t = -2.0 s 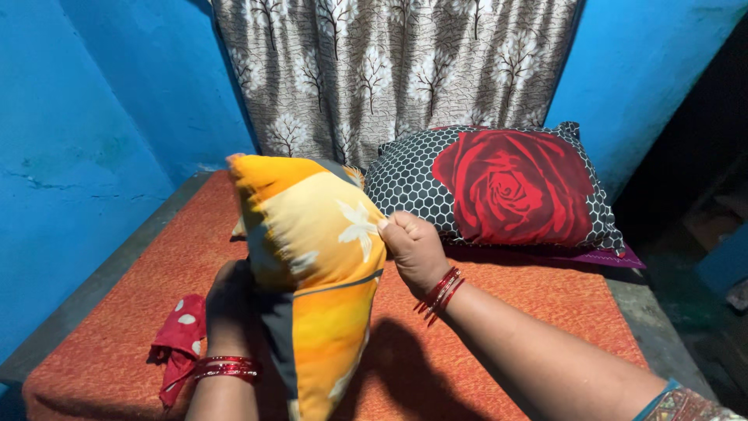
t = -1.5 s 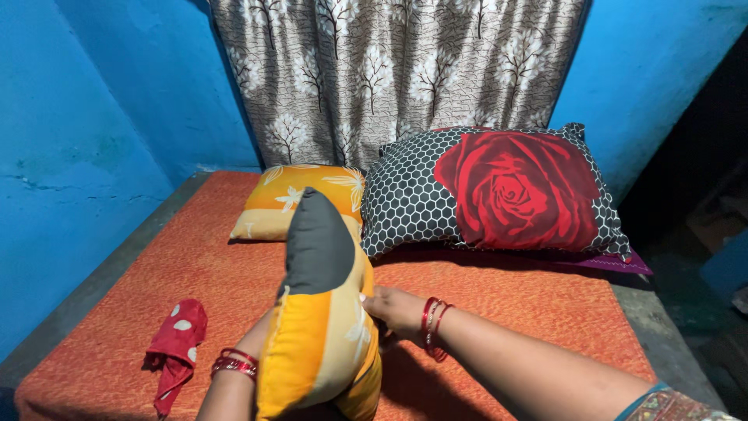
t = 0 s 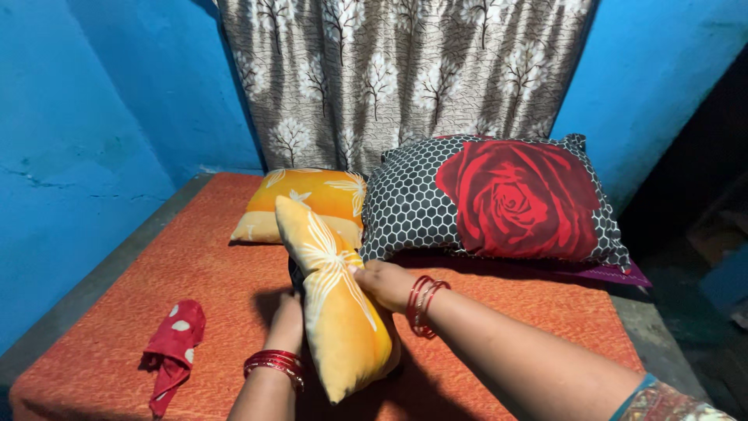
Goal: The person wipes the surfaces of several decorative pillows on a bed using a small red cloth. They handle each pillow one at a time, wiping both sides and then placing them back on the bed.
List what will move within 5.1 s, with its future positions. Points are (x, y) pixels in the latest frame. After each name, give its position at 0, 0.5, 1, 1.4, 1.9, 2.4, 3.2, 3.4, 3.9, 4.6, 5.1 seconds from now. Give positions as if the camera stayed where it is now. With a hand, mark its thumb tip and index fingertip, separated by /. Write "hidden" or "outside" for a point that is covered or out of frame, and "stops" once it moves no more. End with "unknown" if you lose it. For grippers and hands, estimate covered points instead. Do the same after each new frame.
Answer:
yellow and dark grey lettered pillow: (337, 298) (319, 272) (291, 255) (310, 276) (302, 304) (313, 270) (254, 221) (264, 169) (308, 169) (307, 159) (306, 166)
left hand: (298, 283)/(300, 287) (259, 269)/(273, 265) (279, 257)/(279, 233) (262, 252)/(280, 244) (286, 248)/(319, 241) (293, 238)/(307, 227) (252, 215)/(239, 174) (237, 176)/(242, 122) (300, 193)/(331, 180) (306, 216)/(300, 186) (275, 194)/(246, 193)
right hand: (351, 272)/(355, 281) (365, 228)/(368, 243) (307, 264)/(317, 226) (360, 233)/(349, 231) (341, 237)/(317, 244) (336, 245)/(343, 219) (348, 272)/(354, 228) (365, 254)/(368, 209) (389, 240)/(385, 201) (389, 252)/(379, 212) (389, 256)/(379, 217)

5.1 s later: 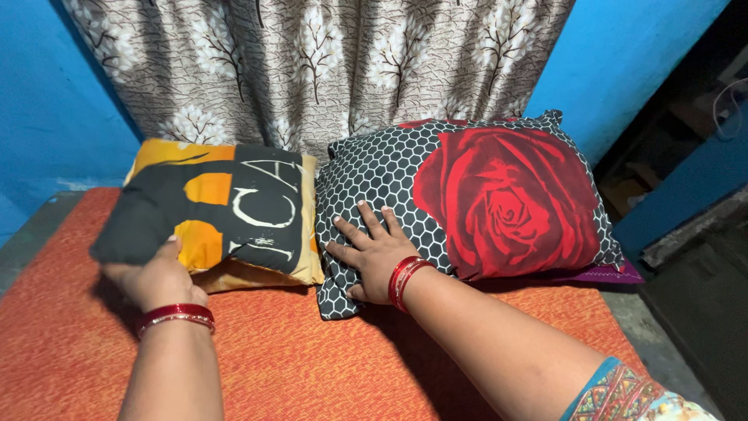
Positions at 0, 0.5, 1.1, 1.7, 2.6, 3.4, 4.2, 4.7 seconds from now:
yellow and dark grey lettered pillow: (210, 213) (209, 213) (219, 200) stops
red rose and honeycomb pillow: (467, 203) (467, 203) (467, 203) (471, 221) (462, 337) (465, 354) stops
red cloth with white dots: outside outside outside outside outside outside (515, 335) (304, 361)
left hand: (169, 238)/(120, 243) (161, 258)/(67, 269) (276, 240)/(249, 208) (402, 321)/(376, 246) (388, 400)/(402, 377) (144, 380)/(127, 367) (426, 339)/(417, 293) (257, 376)/(251, 340)
right hand: (351, 295)/(327, 243) (354, 299)/(331, 246) (372, 308)/(349, 249) (455, 254)/(445, 246) outside (399, 360)/(383, 309) (418, 364)/(408, 311) (438, 360)/(424, 301)

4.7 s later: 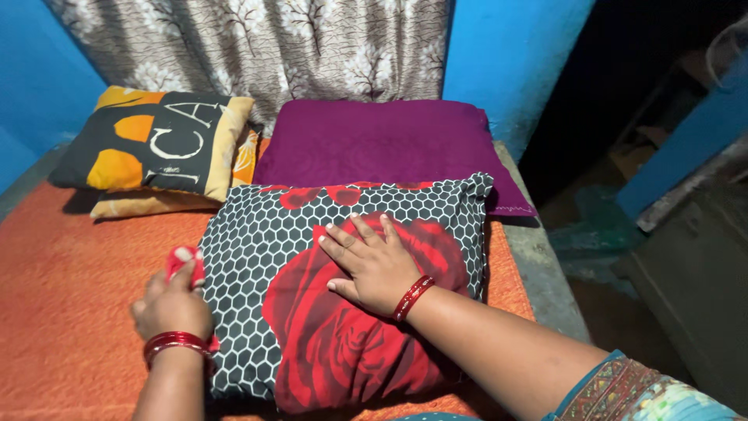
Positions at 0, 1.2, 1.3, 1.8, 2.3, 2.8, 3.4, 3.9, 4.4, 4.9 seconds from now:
red cloth with white dots: (186, 271) (143, 352) (135, 357) (262, 268) (200, 256) (369, 226) (495, 307) (451, 200) (289, 197) (289, 183)
left hand: (195, 295)/(192, 267) (164, 359)/(150, 339) (157, 362)/(140, 340) (274, 306)/(265, 266) (216, 271)/(186, 243) (349, 253)/(359, 214) (447, 307)/(483, 295) (418, 225)/(441, 200) (285, 217)/(292, 191) (288, 211)/(291, 183)
right hand: (329, 286)/(323, 236) (335, 308)/(328, 254) (335, 307)/(328, 253) (337, 304)/(331, 253) (409, 264)/(419, 218) (442, 246)/(441, 248) (469, 231)/(452, 250) (426, 247)/(441, 207) (406, 243)/(422, 197) (400, 249)/(406, 203)

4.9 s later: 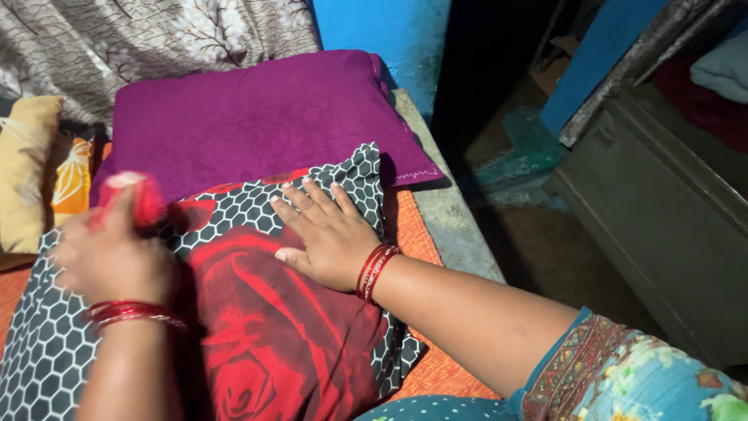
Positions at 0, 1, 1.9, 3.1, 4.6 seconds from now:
red cloth with white dots: (133, 203) (46, 269) (68, 290) (8, 386) (238, 391)
left hand: (141, 238)/(132, 204) (62, 271)/(55, 256) (79, 310)/(70, 276) (66, 405)/(16, 367) (221, 403)/(236, 392)
right hand: (281, 256)/(277, 198) (286, 256)/(279, 201) (295, 249)/(295, 198) (235, 345)/(208, 288) (239, 337)/(214, 279)

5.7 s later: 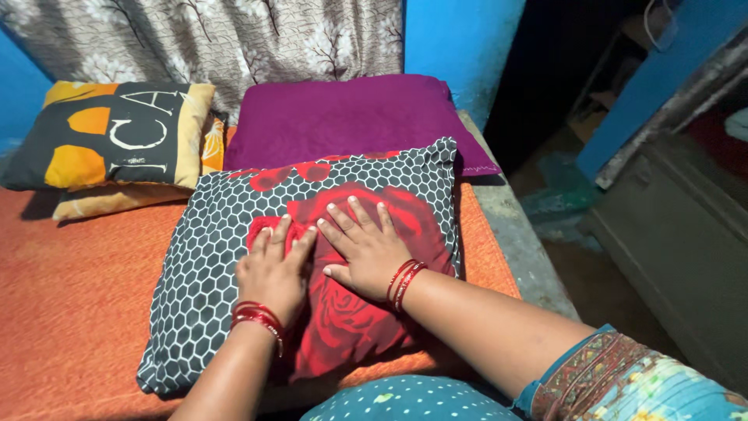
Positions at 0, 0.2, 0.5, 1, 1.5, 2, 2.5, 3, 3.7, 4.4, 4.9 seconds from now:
red cloth with white dots: (271, 235) (218, 235) (174, 270) (294, 195) (185, 208) (300, 184) (172, 175) (277, 154) (358, 253) (293, 337) (124, 338)
left hand: (300, 265)/(312, 228) (229, 267)/(239, 232) (170, 270)/(168, 242) (307, 223)/(318, 195) (186, 228)/(189, 201) (297, 210)/(314, 189) (171, 184)/(167, 165) (291, 171)/(299, 160) (368, 291)/(385, 289) (275, 379)/(290, 367) (135, 382)/(147, 356)
right hand: (326, 273)/(322, 220) (326, 267)/(324, 216) (326, 266)/(323, 216) (332, 270)/(328, 221) (335, 271)/(329, 221) (340, 269)/(336, 222) (417, 233)/(429, 196) (424, 223)/(438, 199) (355, 208)/(364, 180) (292, 299)/(277, 248) (276, 338)/(248, 284)

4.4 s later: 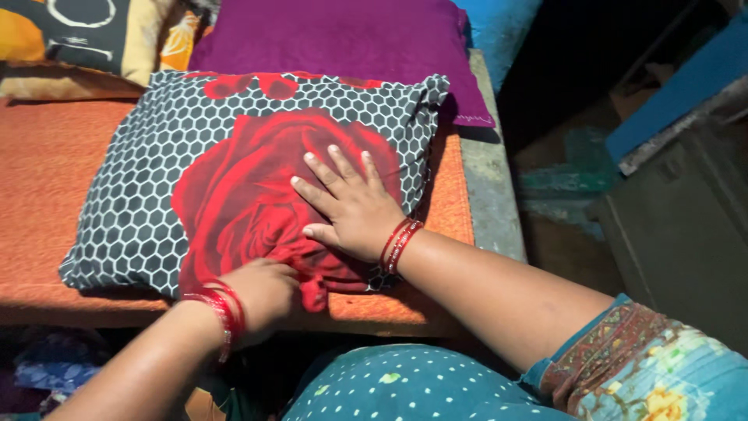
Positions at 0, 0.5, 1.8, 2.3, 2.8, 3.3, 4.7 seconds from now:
red rose and honeycomb pillow: (257, 185) (257, 185) (257, 185) (257, 185) (257, 185) (257, 185) (231, 135)
red cloth with white dots: (299, 275) (123, 249) (38, 245) (231, 177) (81, 248) (222, 125) (66, 95)
left hand: (278, 313)/(293, 303) (134, 295)/(147, 272) (66, 258)/(4, 243) (260, 209)/(260, 170) (96, 250)/(81, 233) (227, 162)/(226, 125) (111, 113)/(113, 92)
right hand: (306, 236)/(296, 180) (285, 274)/(261, 213) (292, 285)/(260, 222) (293, 223)/(279, 160) (298, 223)/(285, 162) (308, 223)/(295, 166) (353, 91)/(354, 56)

